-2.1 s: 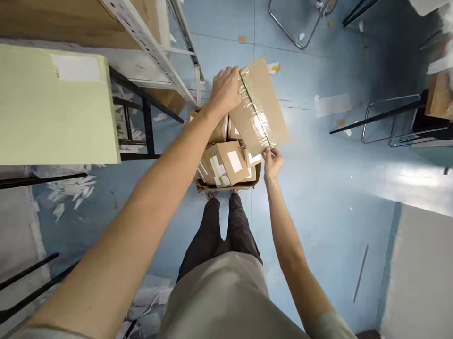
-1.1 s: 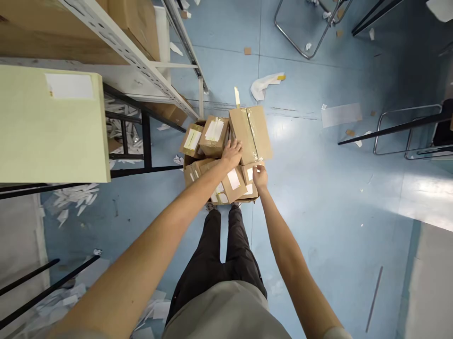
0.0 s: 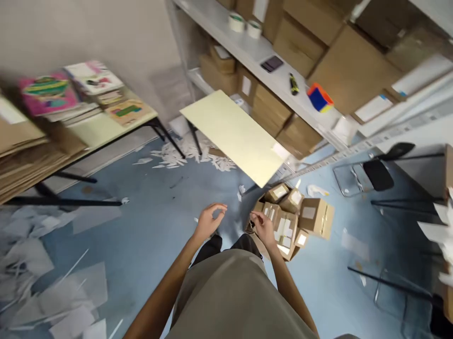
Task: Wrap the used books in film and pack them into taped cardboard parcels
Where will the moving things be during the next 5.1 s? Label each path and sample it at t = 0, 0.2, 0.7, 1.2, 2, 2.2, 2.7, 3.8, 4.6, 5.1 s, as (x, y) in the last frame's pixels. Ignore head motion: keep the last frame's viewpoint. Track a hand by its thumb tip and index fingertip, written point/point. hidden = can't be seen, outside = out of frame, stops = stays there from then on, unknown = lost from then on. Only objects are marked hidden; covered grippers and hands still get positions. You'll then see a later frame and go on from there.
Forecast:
pink children's book: (48, 94) (48, 94) (48, 94) (48, 94) (44, 97) (45, 97) (7, 64) (124, 50) (215, 76) (229, 72)
left hand: (224, 211)/(226, 212) (174, 203)/(181, 204) (104, 160)/(116, 163) (57, 116)/(71, 122) (41, 109)/(33, 108) (35, 105)/(29, 107) outside (91, 46)/(113, 68) (202, 69)/(205, 82) (215, 86)/(221, 88)
right hand: (253, 214)/(250, 214) (219, 201)/(218, 201) (151, 147)/(155, 153) (89, 96)/(96, 105) unknown

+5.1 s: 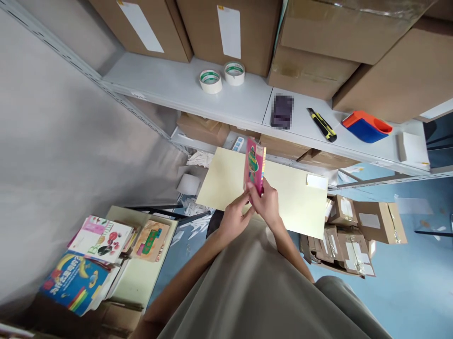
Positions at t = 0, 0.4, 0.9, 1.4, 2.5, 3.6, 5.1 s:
pink children's book: (255, 167) (244, 179) (243, 179) (245, 176) (249, 186) (247, 193) (242, 201)
left hand: (257, 204)/(257, 193) (223, 187)/(228, 180) (224, 191)/(228, 187) (246, 195)/(247, 192) (225, 195)/(226, 190) (224, 199)/(219, 195) (220, 200)/(217, 190)
right hand: (249, 182)/(250, 178) (262, 182)/(256, 181) (260, 181)/(257, 178) (241, 193)/(240, 185) (272, 189)/(268, 193) (267, 195)/(262, 194) (271, 192)/(267, 182)

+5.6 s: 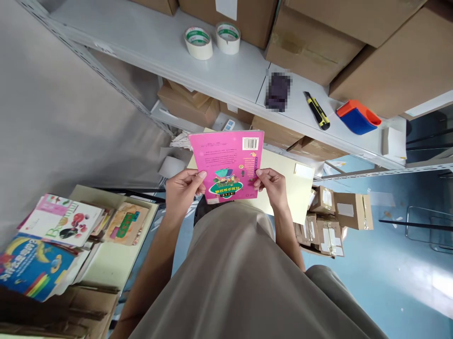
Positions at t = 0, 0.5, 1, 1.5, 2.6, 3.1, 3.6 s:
pink children's book: (228, 166) (234, 183) (230, 174) (223, 176) (209, 169) (189, 161) (189, 166)
left hand: (208, 173)/(204, 176) (187, 170)/(204, 176) (213, 184)/(209, 177) (225, 189)/(223, 181) (177, 178)/(179, 187) (166, 169)/(168, 178) (192, 171)/(193, 175)
right hand: (256, 169)/(256, 177) (267, 166)/(258, 172) (254, 174)/(258, 167) (236, 188)/(232, 173) (241, 175)/(241, 167) (213, 165)/(216, 158) (189, 178)/(193, 166)

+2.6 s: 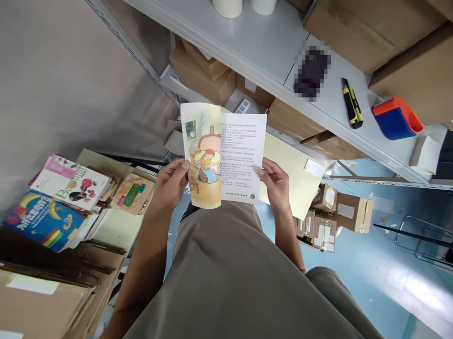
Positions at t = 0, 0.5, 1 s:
pink children's book: (223, 155) (202, 142) (198, 145)
left hand: (189, 161)/(189, 169) (176, 147)/(177, 157) (201, 151)/(201, 155)
right hand: (257, 168)/(257, 158) (228, 151)/(230, 144) (197, 158)/(202, 147)

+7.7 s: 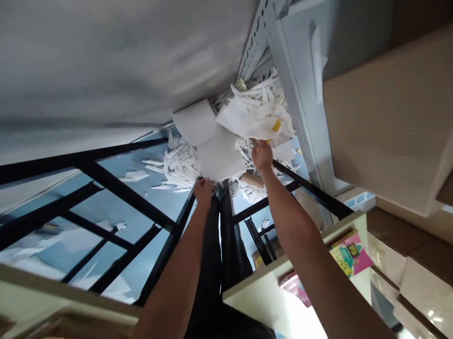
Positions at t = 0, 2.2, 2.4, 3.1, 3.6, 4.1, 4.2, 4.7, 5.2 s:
translucent wrapping film sheet: (220, 155) hidden hidden hidden hidden outside outside (307, 301) (294, 289)

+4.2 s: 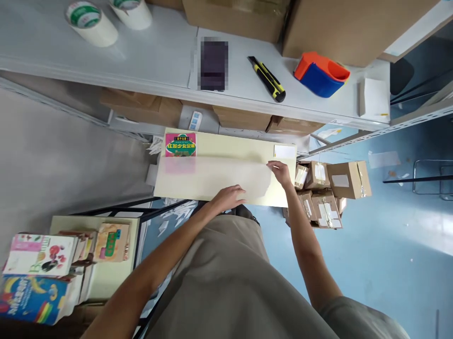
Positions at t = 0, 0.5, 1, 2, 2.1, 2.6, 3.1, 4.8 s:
pink children's book: (180, 152) (180, 152) (180, 152) (182, 153) (181, 150) (183, 129) (233, 182) (232, 179)
translucent wrapping film sheet: (214, 177) (218, 180) (205, 181) (209, 180) (209, 180) (209, 180) (209, 180) (204, 178)
left hand: (243, 197)/(245, 193) (202, 191)/(199, 178) (199, 188)/(199, 177) (173, 151)/(171, 152) (172, 147)/(171, 148) (172, 131)/(171, 133) (224, 173)/(219, 179) (220, 176)/(220, 176)
right hand: (270, 166)/(267, 167) (271, 172)/(267, 168) (223, 177)/(220, 177) (198, 173)/(197, 182) (198, 173)/(197, 182) (196, 172)/(195, 179) (247, 178)/(245, 186) (235, 188)/(234, 191)

